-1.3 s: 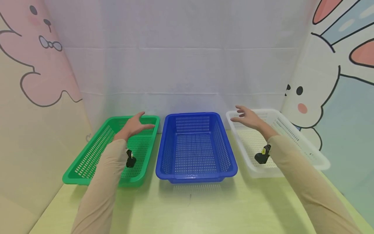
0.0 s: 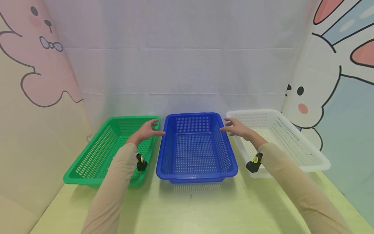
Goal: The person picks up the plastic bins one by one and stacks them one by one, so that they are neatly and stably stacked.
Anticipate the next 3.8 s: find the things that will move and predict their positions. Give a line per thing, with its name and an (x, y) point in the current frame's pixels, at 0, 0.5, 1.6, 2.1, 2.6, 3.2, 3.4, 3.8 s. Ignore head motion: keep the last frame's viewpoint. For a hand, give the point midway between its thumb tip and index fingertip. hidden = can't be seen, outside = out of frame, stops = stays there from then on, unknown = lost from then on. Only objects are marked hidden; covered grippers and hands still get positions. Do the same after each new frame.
blue plastic basket: (196, 147) (196, 147) (195, 147) (195, 147) (192, 142) (187, 135) (181, 134) (173, 131)
left hand: (160, 126) (162, 132) (164, 139) (162, 139) (159, 133) (152, 127) (147, 123) (138, 119)
right hand: (222, 124) (222, 130) (223, 134) (223, 134) (222, 129) (218, 122) (215, 120) (209, 118)

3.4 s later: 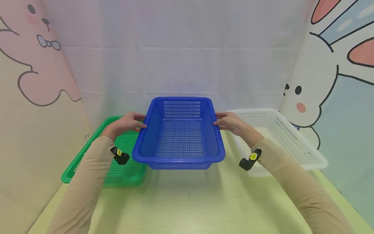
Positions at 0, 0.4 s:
blue plastic basket: (180, 133) (172, 130)
left hand: (146, 122) (136, 118)

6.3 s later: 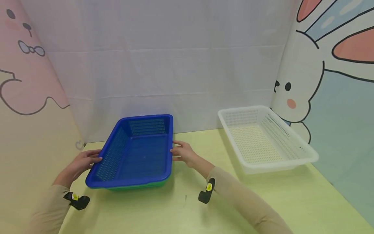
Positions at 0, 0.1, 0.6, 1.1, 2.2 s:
blue plastic basket: (137, 151) (140, 151) (154, 149) (162, 147) (162, 148)
green plastic basket: (136, 187) (139, 187) (154, 184) (163, 182) (163, 183)
left hand: (101, 155) (104, 155) (119, 151) (126, 150) (163, 126)
right hand: (171, 146) (173, 145) (187, 143) (195, 142) (208, 128)

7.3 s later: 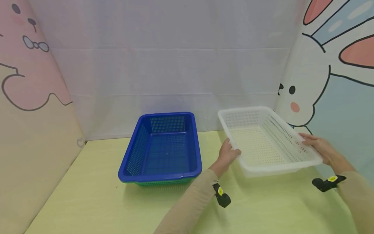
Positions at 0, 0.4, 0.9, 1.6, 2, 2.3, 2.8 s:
white plastic basket: (263, 140) (261, 136) (256, 129) (242, 121) (229, 119) (218, 118) hidden
left hand: (233, 145) (232, 140) (227, 133) (205, 122) (190, 119) (179, 118) unknown
right hand: (299, 136) (297, 132) (293, 127) (279, 120) (264, 116) (254, 115) unknown

